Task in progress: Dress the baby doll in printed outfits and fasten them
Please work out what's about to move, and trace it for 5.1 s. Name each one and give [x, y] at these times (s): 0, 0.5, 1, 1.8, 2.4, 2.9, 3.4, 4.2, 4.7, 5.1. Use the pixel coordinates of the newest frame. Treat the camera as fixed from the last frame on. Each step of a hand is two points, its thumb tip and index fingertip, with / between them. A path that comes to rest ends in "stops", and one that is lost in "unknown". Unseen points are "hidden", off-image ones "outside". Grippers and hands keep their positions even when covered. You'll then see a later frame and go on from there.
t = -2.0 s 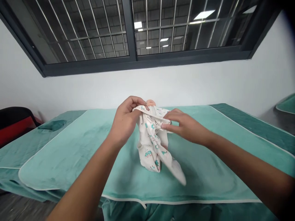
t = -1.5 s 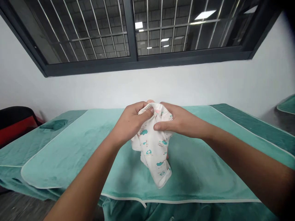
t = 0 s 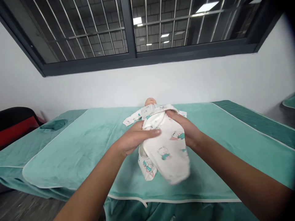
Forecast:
white printed baby pants: [162, 142] [158, 145] [152, 148] [159, 165] [162, 159] [156, 145] [157, 137] [158, 136] [157, 138] [156, 140]
baby doll: [151, 106] [151, 106] [151, 106] [151, 106] [151, 106] [157, 114] [160, 113] stops
left hand: [162, 131]/[164, 124] [156, 128]/[159, 122] [155, 125]/[155, 120] [161, 148]/[160, 152] [169, 143]/[171, 139] [160, 123]/[160, 122] [159, 116]/[156, 119] [157, 123]/[158, 122] [153, 128]/[155, 122] [155, 131]/[153, 123]
right hand: [164, 110]/[155, 114] [161, 116]/[150, 118] [163, 120]/[148, 125] [169, 152]/[166, 148] [174, 142]/[172, 139] [170, 125]/[168, 124] [154, 120]/[157, 121] [163, 116]/[167, 118] [161, 121]/[162, 121] [158, 122]/[160, 121]

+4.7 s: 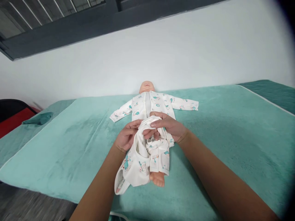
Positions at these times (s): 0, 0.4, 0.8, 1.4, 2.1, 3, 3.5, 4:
white printed baby pants: [144, 155] [143, 156] [143, 156] [144, 158] [149, 155] [149, 156] [148, 160] [151, 155]
left hand: [141, 133]/[146, 123] [144, 139]/[143, 123] [143, 136]/[144, 121] [146, 133]/[142, 123] [142, 123]/[149, 126] [145, 126]/[149, 130] [140, 127]/[148, 129] [140, 131]/[147, 132]
right hand: [150, 126]/[154, 125] [147, 126]/[151, 123] [146, 126]/[150, 124] [139, 131]/[141, 123] [147, 141]/[141, 125] [147, 133]/[144, 128] [148, 154]/[140, 143] [143, 138]/[140, 135]

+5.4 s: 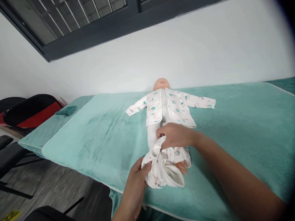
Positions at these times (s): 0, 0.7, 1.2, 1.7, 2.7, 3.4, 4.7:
white printed baby pants: [164, 163] [165, 160] [163, 155] [162, 144] [166, 143] stops
white printed baby jacket: [169, 107] [169, 107] [169, 107] [169, 107] [168, 102] [186, 103] [186, 102]
left hand: [152, 159]/[154, 154] [149, 143]/[150, 150] [147, 138]/[146, 144] [147, 121]/[145, 125] [158, 121]/[155, 115] [140, 123]/[137, 122] [148, 128]/[147, 131]
right hand: [163, 148]/[165, 144] [164, 153]/[169, 145] [159, 147]/[163, 141] [163, 135]/[159, 135] [171, 112]/[172, 113] [193, 111]/[195, 115] [181, 127]/[180, 132]

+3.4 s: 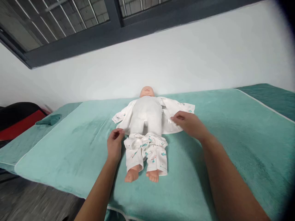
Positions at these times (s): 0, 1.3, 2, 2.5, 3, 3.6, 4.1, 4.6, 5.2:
white printed baby pants: [146, 150] [147, 152] [148, 151] [149, 148] [150, 146] [151, 151] [150, 148] [152, 143] [152, 139]
white printed baby jacket: [165, 112] [159, 114] stops
left hand: [125, 133]/[122, 131] [131, 138]/[131, 141] [130, 144]/[131, 142] [130, 142]/[129, 141] [125, 136]/[125, 138] [133, 145]/[132, 142] [131, 139]/[129, 141] [133, 116]/[133, 117] [134, 106]/[133, 108]
right hand: [172, 119]/[175, 123] [161, 135]/[160, 140] [163, 142]/[165, 143] [163, 128]/[163, 125] [163, 126]/[162, 125] [165, 130]/[163, 130] [162, 124]/[164, 130] [160, 107]/[165, 115] [158, 102]/[161, 106]

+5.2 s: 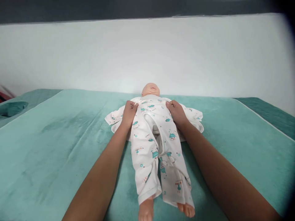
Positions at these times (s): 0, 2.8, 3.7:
left hand: [137, 104]/[135, 106] [139, 115]/[143, 118] [139, 117]/[140, 114]
right hand: [167, 102]/[170, 108] [168, 120]/[166, 119] [170, 121]/[167, 117]

